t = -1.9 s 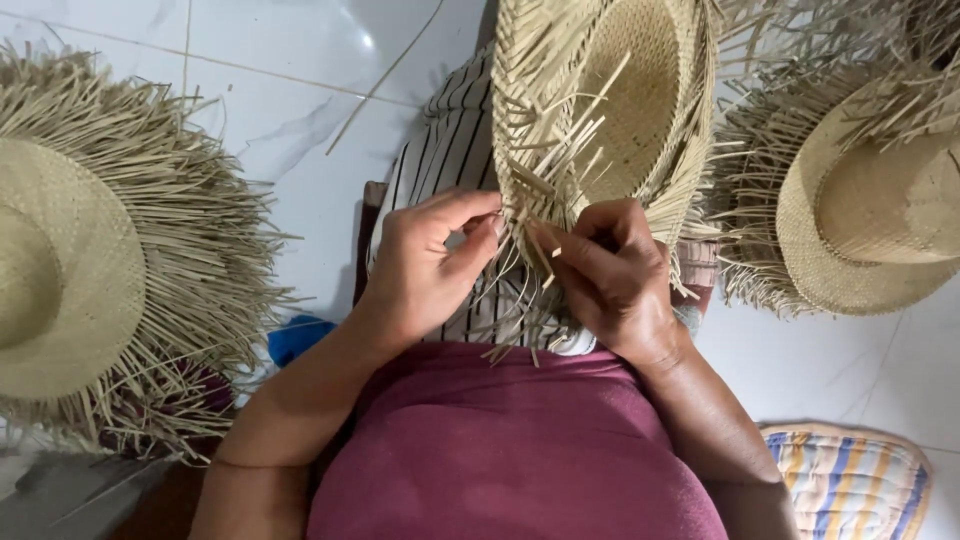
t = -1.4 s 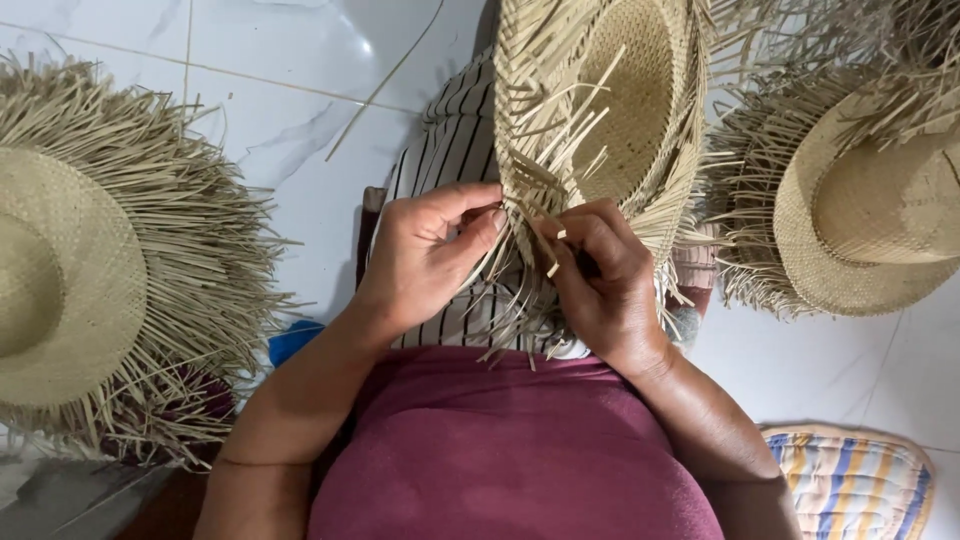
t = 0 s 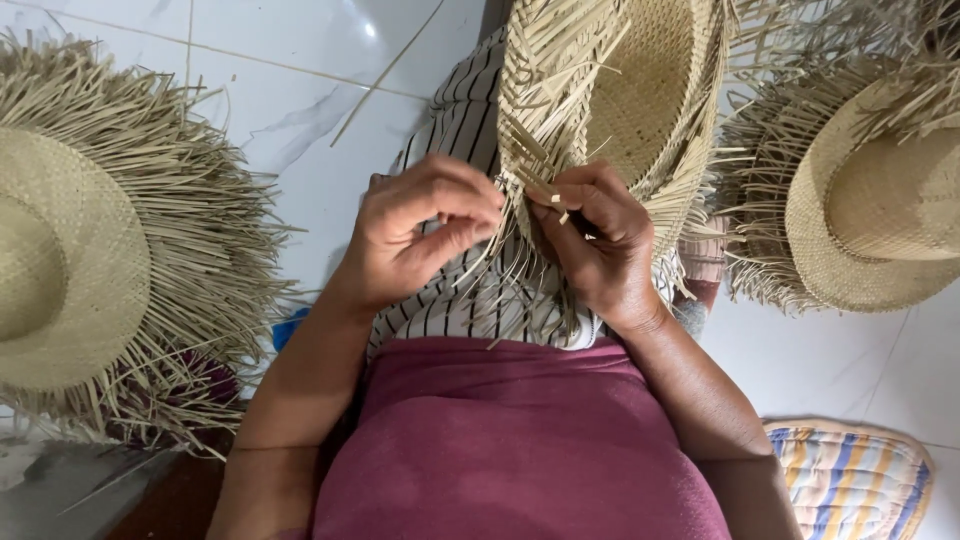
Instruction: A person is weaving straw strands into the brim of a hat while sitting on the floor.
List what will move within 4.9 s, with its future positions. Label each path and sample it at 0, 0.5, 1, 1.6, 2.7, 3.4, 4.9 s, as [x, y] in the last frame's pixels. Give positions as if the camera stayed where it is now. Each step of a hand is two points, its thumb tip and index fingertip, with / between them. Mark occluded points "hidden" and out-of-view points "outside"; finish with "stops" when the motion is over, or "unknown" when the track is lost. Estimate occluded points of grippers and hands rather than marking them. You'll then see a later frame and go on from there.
left hand: [493, 220]/[507, 217] [488, 184]/[486, 172] [511, 189]/[486, 162] [525, 199]/[513, 199] [497, 201]/[502, 202] [510, 188]/[503, 201] [514, 198]/[507, 178]
right hand: [542, 200]/[538, 201] [536, 207]/[538, 200] [529, 213]/[526, 204] [540, 213]/[525, 195] [573, 222]/[539, 191] [565, 226]/[541, 200] [555, 222]/[533, 205]

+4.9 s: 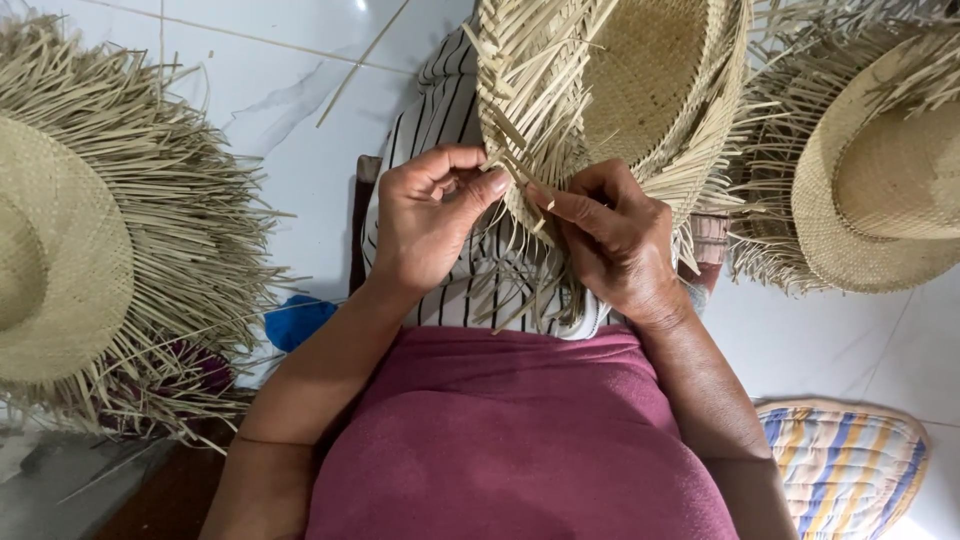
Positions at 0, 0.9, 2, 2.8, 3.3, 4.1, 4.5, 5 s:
left hand: [512, 182]/[506, 160] [515, 192]/[518, 167] [504, 195]/[516, 166] [491, 376]/[513, 381] [513, 174]/[522, 167] [508, 250]/[505, 253] [484, 173]/[494, 170] [498, 185]/[494, 174]
right hand: [557, 206]/[533, 190] [558, 210]/[546, 195] [559, 200]/[553, 195] [547, 187]/[549, 178] [546, 194]/[550, 187] [539, 190]/[542, 178] stops

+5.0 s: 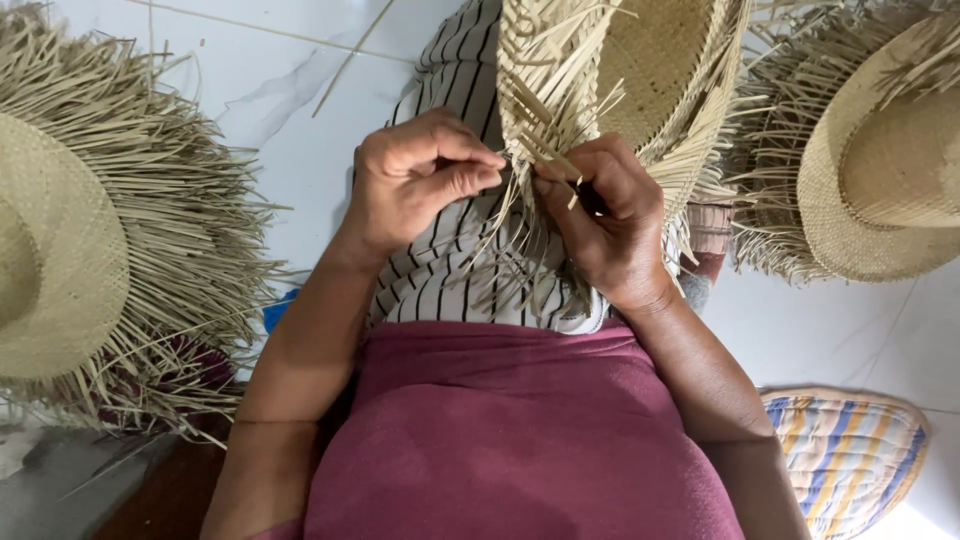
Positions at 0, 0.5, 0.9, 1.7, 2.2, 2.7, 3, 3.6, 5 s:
partly woven straw hat: [618, 83] [617, 86] [620, 84] [628, 53] [615, 65] [617, 71] [628, 70] [637, 62] [627, 76]
left hand: [498, 176]/[494, 166] [498, 170]/[492, 152] [504, 164]/[495, 151] [502, 140]/[496, 169] [511, 122]/[507, 132] [504, 122]/[498, 118] [496, 128]/[499, 143] [502, 126]/[501, 142] [494, 139]/[506, 134]
right hand: [540, 180]/[544, 174] [539, 184]/[545, 185] [539, 183]/[541, 176] [540, 166]/[531, 148] [550, 171]/[517, 143] [578, 190]/[542, 154] stops

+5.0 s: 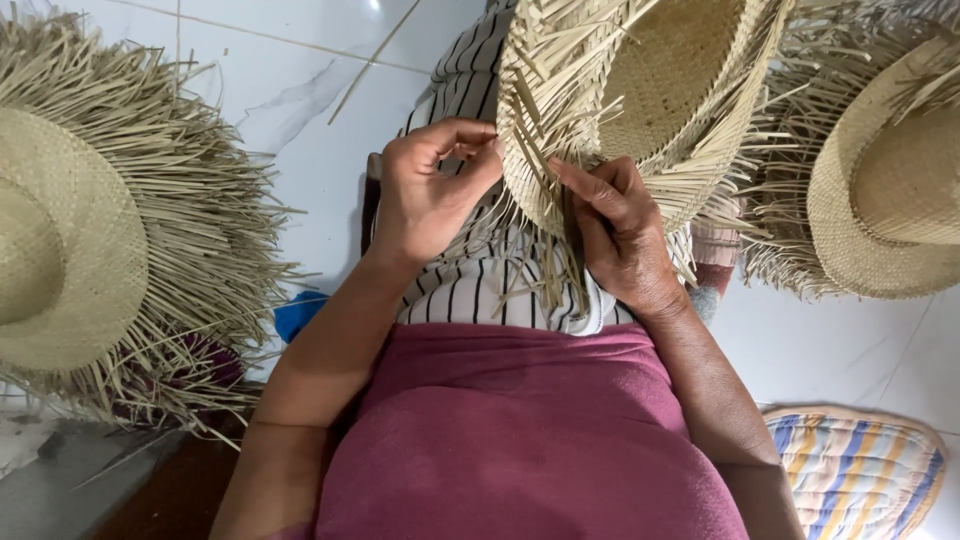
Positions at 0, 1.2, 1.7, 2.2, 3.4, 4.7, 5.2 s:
left hand: [502, 150]/[513, 145] [498, 154]/[495, 144] [510, 156]/[512, 147] [505, 162]/[513, 147] [516, 161]/[517, 152] [509, 182]/[524, 141] [482, 164]/[509, 160]
right hand: [584, 197]/[554, 166] [582, 209]/[546, 168] [632, 244]/[623, 249] [564, 200]/[553, 183] [564, 194]/[548, 180] [550, 190]/[547, 181] [548, 194]/[551, 180]

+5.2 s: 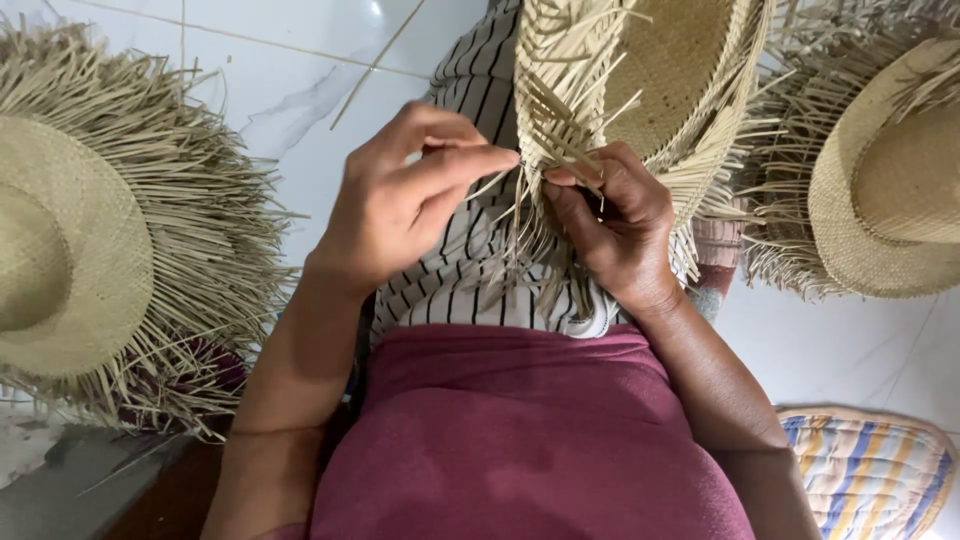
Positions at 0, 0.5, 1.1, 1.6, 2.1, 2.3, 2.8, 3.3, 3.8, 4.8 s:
partly woven straw hat: [638, 90] [637, 88] [635, 89] [636, 89] [635, 91] [635, 93] [634, 93] [632, 93] [636, 87] [635, 62]
left hand: [483, 160]/[510, 157] [515, 212]/[527, 212] [503, 162]/[501, 152] [502, 164]/[503, 150] [505, 162]/[506, 159] [504, 167]/[502, 155] [505, 162]/[508, 149] [546, 165]/[501, 135] [485, 140]/[467, 121] [505, 146]/[497, 152]
right hand: [550, 191]/[553, 176] [549, 185]/[552, 170] [547, 181]/[551, 174] [547, 183]/[551, 175] [549, 183]/[550, 173] [551, 181]/[550, 174] [550, 181]/[551, 174] [546, 191]/[545, 169] [553, 176]/[541, 159] [587, 206]/[548, 176]

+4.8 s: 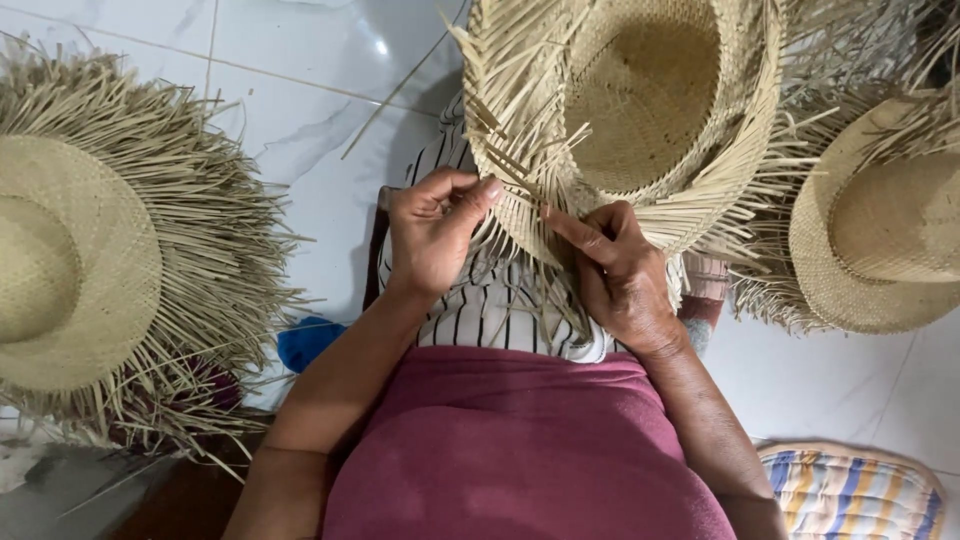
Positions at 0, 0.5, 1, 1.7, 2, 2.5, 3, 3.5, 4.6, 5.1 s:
partly woven straw hat: [622, 117] [594, 109] [639, 142] [628, 147] [637, 146] [626, 143] [615, 141] [602, 137] [601, 124] [624, 127]
left hand: [506, 187]/[499, 193] [496, 189]/[488, 190] [502, 209]/[497, 197] [498, 220]/[507, 221] [510, 230]/[508, 220] [498, 195]/[497, 205] [474, 174]/[472, 198] [467, 170]/[468, 186] [476, 176]/[466, 184] [481, 221]/[486, 186]
right hand: [581, 242]/[546, 214] [601, 196]/[629, 158] [609, 224]/[617, 232] [587, 213]/[596, 227] [588, 217]/[606, 231] [585, 211]/[591, 219] [586, 206]/[590, 213] [584, 196]/[592, 206] [589, 179]/[585, 185] [555, 256]/[534, 244]

